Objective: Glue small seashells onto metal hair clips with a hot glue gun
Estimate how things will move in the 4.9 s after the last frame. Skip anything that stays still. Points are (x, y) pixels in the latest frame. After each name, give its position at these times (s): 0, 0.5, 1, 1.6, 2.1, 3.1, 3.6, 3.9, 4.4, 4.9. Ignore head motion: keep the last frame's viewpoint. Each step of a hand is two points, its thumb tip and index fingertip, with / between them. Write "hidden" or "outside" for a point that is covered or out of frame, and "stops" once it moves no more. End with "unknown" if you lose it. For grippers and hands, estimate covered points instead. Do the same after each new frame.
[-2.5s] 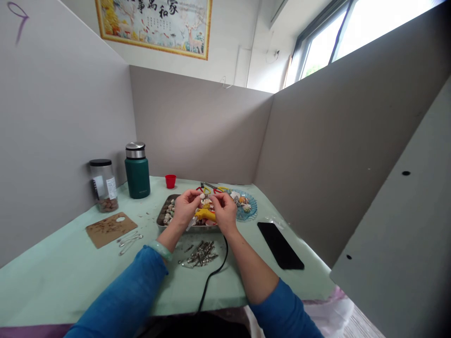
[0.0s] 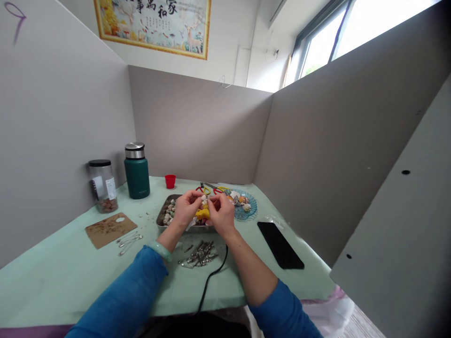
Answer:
right hand: (210, 201)/(211, 202) (207, 202)/(211, 198) (209, 201)/(208, 196) (207, 202)/(207, 197) (209, 200)/(208, 203) (218, 192)/(211, 199) (214, 195)/(209, 199) (208, 200)/(208, 198) stops

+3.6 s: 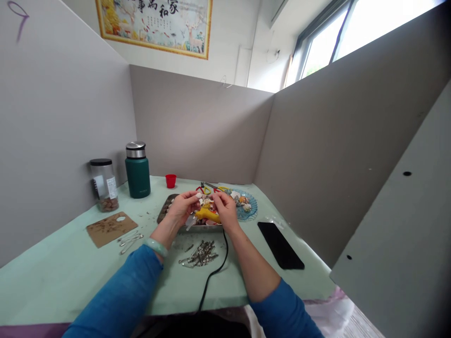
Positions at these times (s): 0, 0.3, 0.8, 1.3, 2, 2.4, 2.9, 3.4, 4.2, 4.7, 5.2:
white seashell hair clip: (199, 195) (199, 195) (202, 196) (202, 197) (201, 198) (197, 195) (198, 195) (200, 196) (204, 200) (205, 205) (205, 207)
left hand: (202, 196)/(200, 195) (203, 197)/(201, 195) (206, 199)/(204, 199) (206, 200)/(205, 200) (204, 201)/(203, 200) (201, 198)/(200, 196) (203, 197)/(201, 195) (203, 197)/(202, 195) (207, 201)/(208, 198) (209, 206)/(210, 203) (210, 208)/(208, 207)
right hand: (214, 195)/(210, 199) (209, 200)/(208, 198) (210, 198)/(208, 199) (209, 199)/(208, 198) (213, 196)/(211, 202) (206, 201)/(205, 202) (238, 188)/(234, 193) (232, 189)/(231, 190) (214, 196)/(213, 203) (213, 203)/(213, 208) (211, 209)/(211, 211)

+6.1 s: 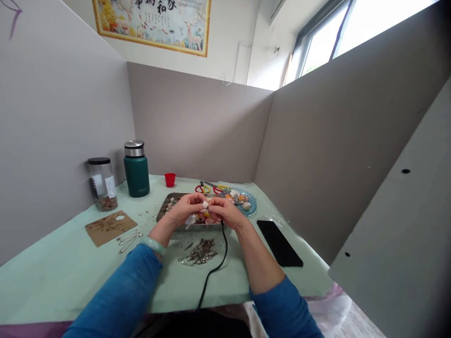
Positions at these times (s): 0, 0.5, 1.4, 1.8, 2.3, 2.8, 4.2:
white seashell hair clip: (205, 205) (209, 198) (207, 197) (208, 197) (209, 195) (205, 200) (206, 201)
left hand: (209, 206)/(206, 204) (206, 197)/(206, 200) stops
right hand: (208, 208)/(209, 210) (211, 201)/(213, 204) (209, 202)/(212, 204) (209, 201)/(212, 203) (211, 199)/(213, 201) (208, 204)/(210, 206) (208, 203)/(210, 206)

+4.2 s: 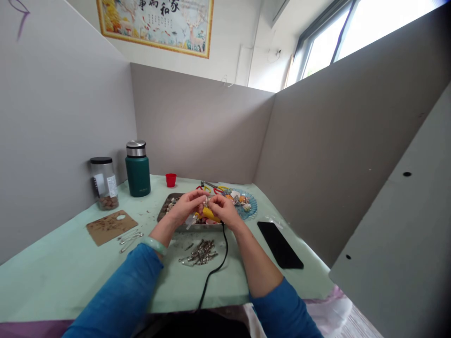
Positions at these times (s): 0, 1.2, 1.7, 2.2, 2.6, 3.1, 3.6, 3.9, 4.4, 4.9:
left hand: (206, 198)/(209, 196) (205, 204)/(209, 205) (203, 204)/(207, 206) (204, 199)/(204, 200) (205, 202)/(206, 204) (205, 200)/(203, 201) stops
right hand: (209, 204)/(211, 206) (211, 207)/(210, 208) (210, 206)/(209, 207) (211, 202)/(209, 201) (211, 202)/(209, 203) (216, 198)/(213, 200) (215, 195)/(210, 200) (211, 198)/(210, 200) stops

